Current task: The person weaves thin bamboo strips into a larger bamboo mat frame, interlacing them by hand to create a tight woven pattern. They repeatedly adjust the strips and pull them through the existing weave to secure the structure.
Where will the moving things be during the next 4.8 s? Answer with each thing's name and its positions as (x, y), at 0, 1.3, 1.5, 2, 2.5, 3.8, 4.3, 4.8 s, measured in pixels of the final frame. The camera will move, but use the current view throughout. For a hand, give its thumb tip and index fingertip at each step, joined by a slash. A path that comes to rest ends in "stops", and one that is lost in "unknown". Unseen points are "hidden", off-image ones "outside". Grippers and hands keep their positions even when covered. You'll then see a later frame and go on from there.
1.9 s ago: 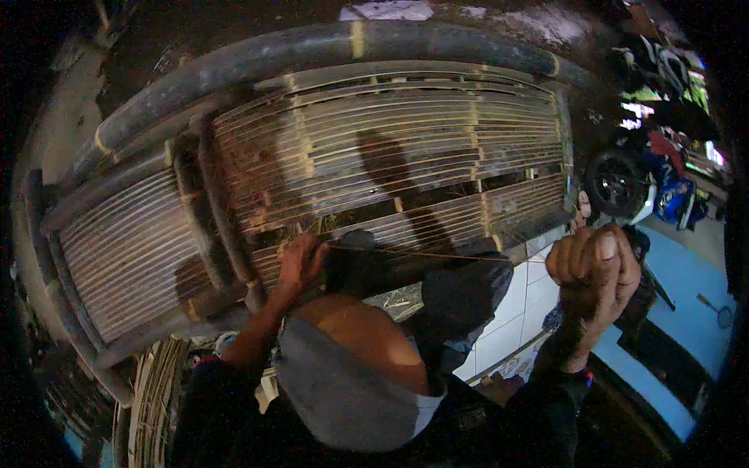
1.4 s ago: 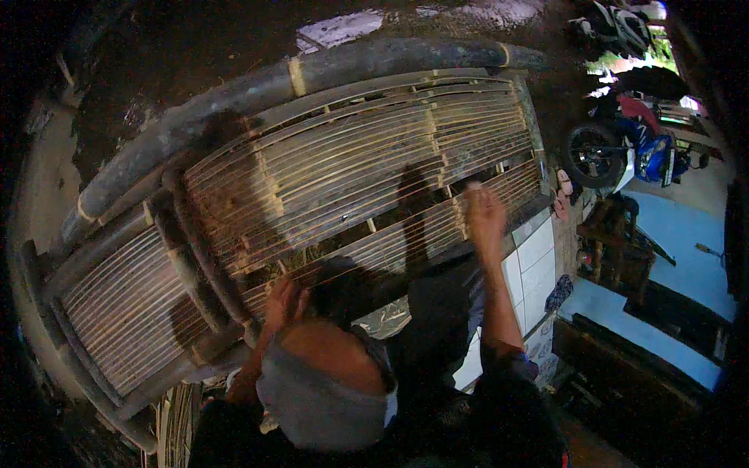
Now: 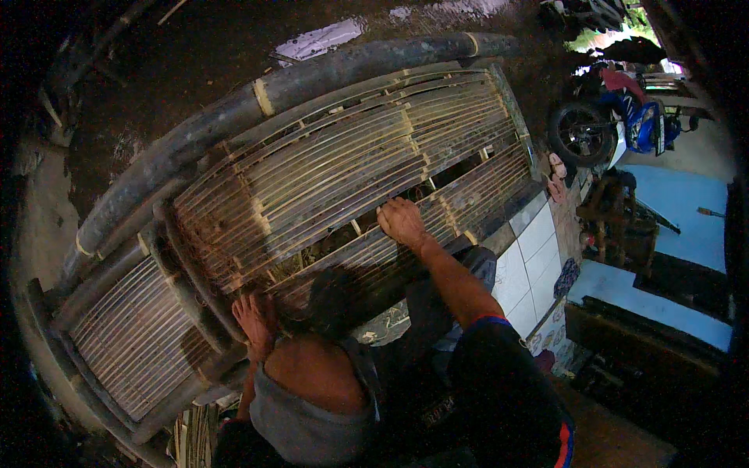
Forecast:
thin orange twine: hidden (363, 230) (352, 210) (281, 284) (280, 278) (284, 288) (281, 286) (300, 282)
left hand: (270, 297)/(257, 289) (285, 285)/(275, 281) (278, 283)/(274, 282) (263, 284)/(273, 292) (280, 269)/(284, 288) (279, 293)/(278, 285) (277, 302)/(270, 289) (278, 287)/(272, 275)
right hand: (383, 211)/(389, 212) (551, 99)/(509, 93) (463, 99)/(464, 93) (289, 287)/(288, 283) (280, 272)/(280, 283) (290, 290)/(290, 282) (296, 258)/(289, 238) (290, 303)/(268, 261)

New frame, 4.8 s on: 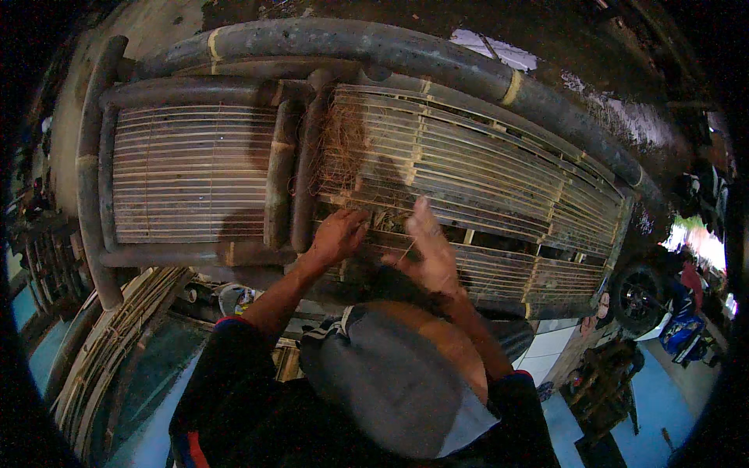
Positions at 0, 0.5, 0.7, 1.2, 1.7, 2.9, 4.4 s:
thin orange twine: (400, 243) (457, 238) (441, 242) (374, 225) (379, 233) (383, 233) hidden
left hand: (365, 229)/(367, 215) (365, 236)/(366, 219) (364, 236)/(362, 227) (361, 234)/(358, 231) (366, 237)/(361, 231) (364, 240)/(359, 234) (268, 188)/(249, 169)
right hand: (390, 257)/(409, 210) (550, 250)/(565, 242) (498, 254)/(518, 238) (390, 232)/(386, 212) (389, 243)/(398, 214) (390, 263)/(402, 262) (490, 280)/(506, 281)

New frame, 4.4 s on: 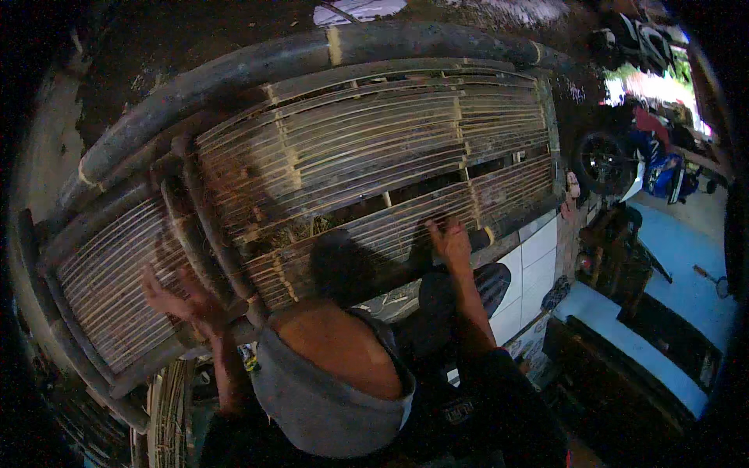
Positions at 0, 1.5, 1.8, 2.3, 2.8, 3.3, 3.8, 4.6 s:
thin orange twine: hidden (379, 218) (381, 212) (400, 196) (384, 221) (423, 215) (435, 240) (455, 280)
left hand: (181, 270)/(159, 265) (377, 199)/(375, 214) (383, 188)/(378, 214) (387, 204)/(373, 215) (379, 219)/(381, 216) (378, 214)/(374, 200) (383, 215)/(376, 213) (395, 240)/(396, 233)
right hand: (433, 223)/(449, 216) (372, 205)/(380, 223) (376, 199)/(381, 216) (413, 196)/(422, 197) (389, 220)/(389, 215) (474, 220)/(483, 191) (519, 264)/(487, 276) (520, 312)/(506, 337)

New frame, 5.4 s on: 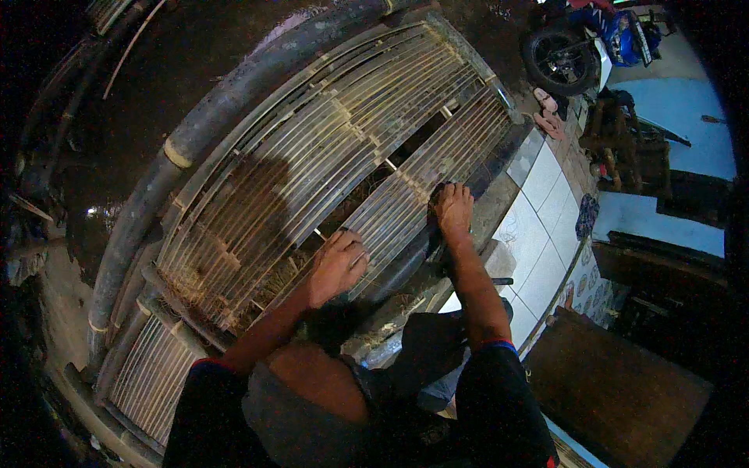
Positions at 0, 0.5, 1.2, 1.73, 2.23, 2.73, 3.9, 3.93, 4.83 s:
thin orange twine: (438, 197) (455, 200) (437, 166) (395, 177) (406, 165) (396, 181) (406, 187) (400, 185) (416, 190)
left hand: (364, 260)/(364, 249) (395, 204)/(380, 187) (373, 168)/(386, 176) (389, 159)/(388, 183) (393, 175)/(386, 186) (394, 184)/(396, 171) (395, 181)/(385, 188) (394, 180)/(384, 187) (411, 212)/(412, 199)
right hand: (442, 194)/(449, 185) (533, 200)/(523, 211) (471, 160)/(469, 150) (385, 174)/(391, 187) (430, 164)/(427, 156) (403, 182)/(399, 181) (423, 192)/(438, 170) (418, 189)/(431, 167) (425, 181)/(418, 194)

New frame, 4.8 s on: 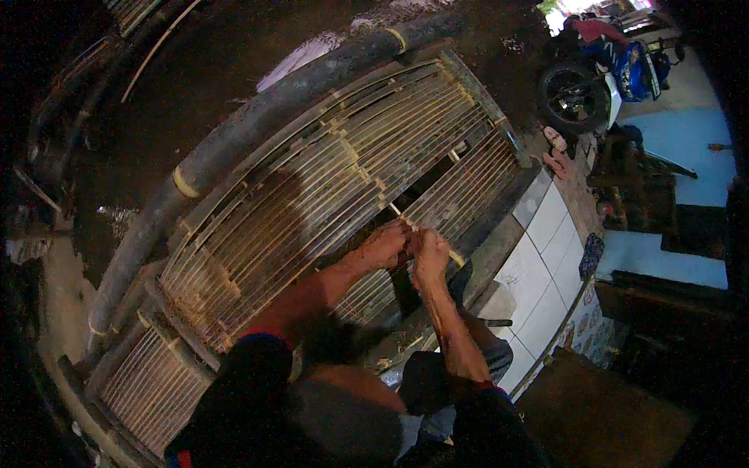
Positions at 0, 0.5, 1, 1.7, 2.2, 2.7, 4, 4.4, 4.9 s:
thin orange twine: (413, 234) (445, 249) (478, 251) hidden hidden hidden hidden hidden hidden
thin orange twine: hidden hidden hidden hidden hidden hidden (494, 170) (458, 154) (448, 165)
left hand: (408, 255)/(410, 242) (247, 132)/(232, 104) (230, 150)/(208, 131) (221, 145)/(202, 130) (198, 168)/(181, 152) (182, 185)/(162, 171) (460, 168)/(447, 173) (443, 157)/(451, 169) (446, 148)/(440, 171)
right hand: (423, 226)/(415, 239) (465, 257)/(458, 271) (524, 273)/(529, 276) (505, 236)/(514, 228) (462, 148)/(466, 143) (463, 145)/(467, 149) (534, 175)/(530, 173) (489, 157)/(486, 145) (439, 162)/(445, 173)

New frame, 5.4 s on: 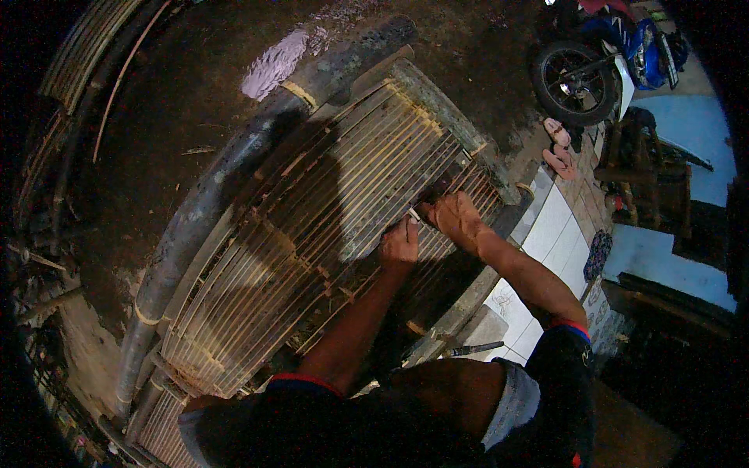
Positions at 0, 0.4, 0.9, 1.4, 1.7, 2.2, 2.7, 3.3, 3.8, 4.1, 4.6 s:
thin orange twine: (421, 215) (431, 208) (426, 228) (469, 206) (493, 232) (433, 229) (443, 229) hidden hidden hidden hidden
long thin bamboo strip: (356, 292) (356, 292) (356, 292) (356, 292) (356, 292) (356, 292) (356, 292) (353, 287) (349, 269) (345, 280) (348, 281)
left hand: (413, 224)/(409, 222) (418, 219)/(412, 231) (418, 231)/(420, 224) (413, 233)/(409, 225) (421, 225)/(412, 214) (421, 227)/(415, 225) (441, 246)/(441, 228) (398, 279)/(392, 254) (362, 294)/(351, 272) (331, 310)/(322, 300) (340, 303)/(332, 297)
right hand: (435, 217)/(432, 210) (452, 204)/(452, 199) (429, 231)/(428, 227) (542, 198)/(535, 183) (573, 232)/(584, 236) (439, 231)/(446, 217) (457, 208)/(452, 221) (429, 199)/(428, 188) (424, 196)/(427, 194) (420, 192)/(427, 193) (436, 183)/(439, 183)

